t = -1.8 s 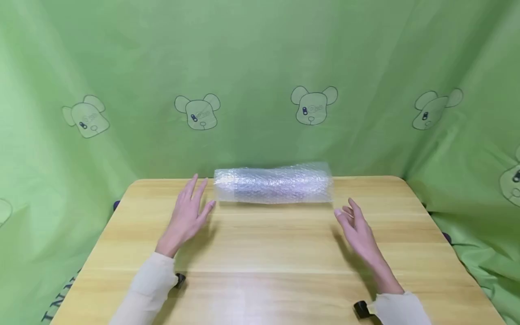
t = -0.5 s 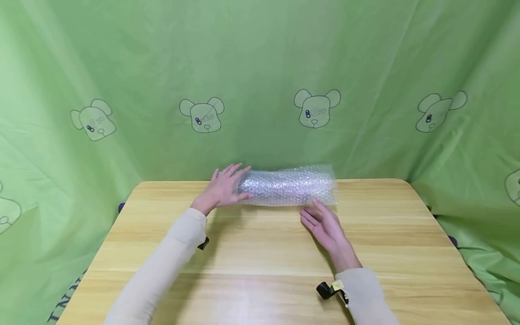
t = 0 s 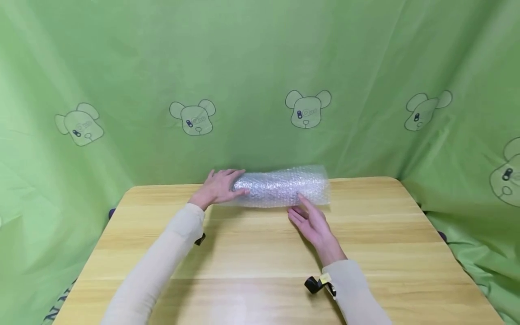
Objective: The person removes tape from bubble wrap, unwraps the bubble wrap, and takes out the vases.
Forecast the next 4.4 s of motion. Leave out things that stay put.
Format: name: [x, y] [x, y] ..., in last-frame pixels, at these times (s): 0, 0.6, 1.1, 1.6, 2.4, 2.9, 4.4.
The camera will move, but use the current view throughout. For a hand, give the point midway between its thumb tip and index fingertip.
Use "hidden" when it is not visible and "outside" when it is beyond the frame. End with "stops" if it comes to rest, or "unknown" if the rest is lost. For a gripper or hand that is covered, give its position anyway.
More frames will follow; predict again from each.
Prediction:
clear bubble wrap sheet: [272, 188] [272, 187] [272, 191] [271, 198] [271, 213] [272, 219] [272, 223]
ribbed tinted glass vase: [271, 189] [272, 188] [271, 191] [270, 198] [269, 213] [270, 220] [271, 225]
left hand: [260, 180] [258, 184] [258, 192] [258, 202] [266, 225] [271, 232] [265, 222]
right hand: [312, 196] [310, 195] [311, 195] [309, 196] [302, 192] [294, 192] [294, 195]

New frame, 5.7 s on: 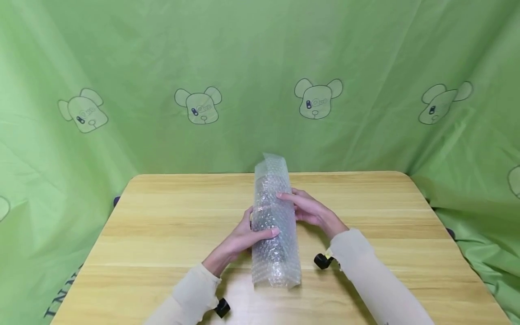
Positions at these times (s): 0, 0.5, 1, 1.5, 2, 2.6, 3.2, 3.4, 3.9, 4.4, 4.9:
right hand: [291, 192] [296, 193] [299, 195] [303, 197] [308, 190] [285, 204] [278, 209] stops

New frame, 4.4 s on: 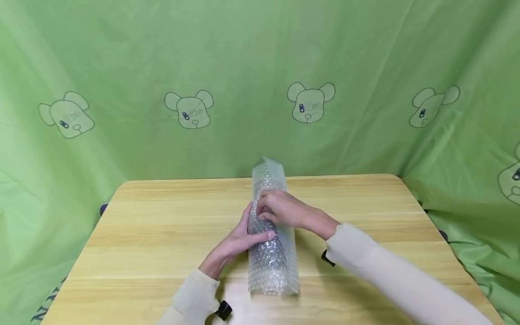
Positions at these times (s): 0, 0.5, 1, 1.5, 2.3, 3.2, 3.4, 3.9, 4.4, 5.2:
clear bubble wrap sheet: [272, 228] [272, 228] [272, 229] [271, 228] [281, 230] [285, 231] stops
small piece of clear tape: [259, 213] [260, 213] [263, 213] [272, 212] [311, 213] [329, 222] [330, 223] hidden hidden hidden
right hand: [271, 216] [272, 216] [276, 215] [283, 212] [321, 214] [339, 222] [341, 225] [346, 217] [323, 219] [316, 236]

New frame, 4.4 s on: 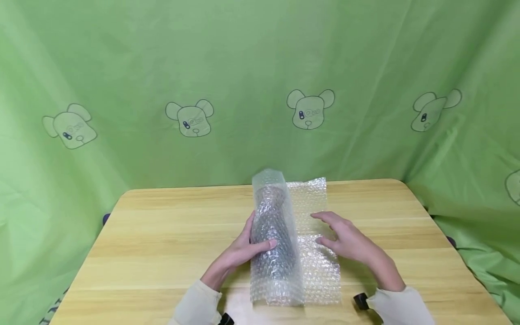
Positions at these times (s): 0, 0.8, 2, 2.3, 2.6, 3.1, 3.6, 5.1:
right hand: [326, 226] [320, 244] stops

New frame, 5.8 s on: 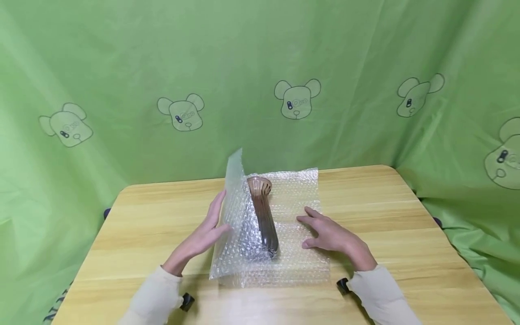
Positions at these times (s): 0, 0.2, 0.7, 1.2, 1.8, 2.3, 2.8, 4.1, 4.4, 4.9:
clear bubble wrap sheet: [271, 226] [270, 226] [267, 225] [261, 227] [253, 227] [246, 227] stops
left hand: [241, 206] [246, 193] [250, 189] [230, 193] [201, 204] [198, 218] [209, 223] [227, 227] stops

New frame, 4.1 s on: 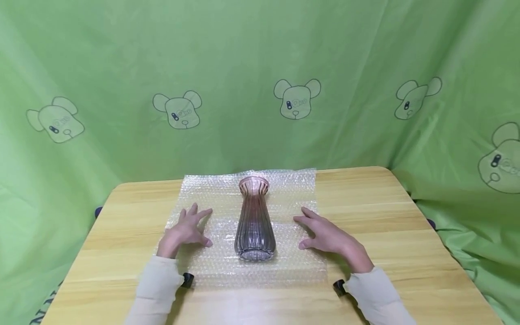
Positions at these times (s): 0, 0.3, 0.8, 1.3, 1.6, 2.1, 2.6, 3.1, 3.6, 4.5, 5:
ribbed tinted glass vase: [254, 222] [254, 222] [254, 222] [254, 222] [254, 222] [255, 222] [256, 223] [255, 223] [254, 223] [253, 212] [250, 200]
left hand: [224, 227] [224, 227] [225, 227] [240, 209] [250, 204] [267, 197] [271, 200] [269, 199] [267, 199] [264, 195] [261, 187]
right hand: [309, 231] [309, 230] [308, 230] [308, 230] [308, 230] [309, 230] [307, 229] [304, 228] [298, 230] [300, 234] [301, 237]

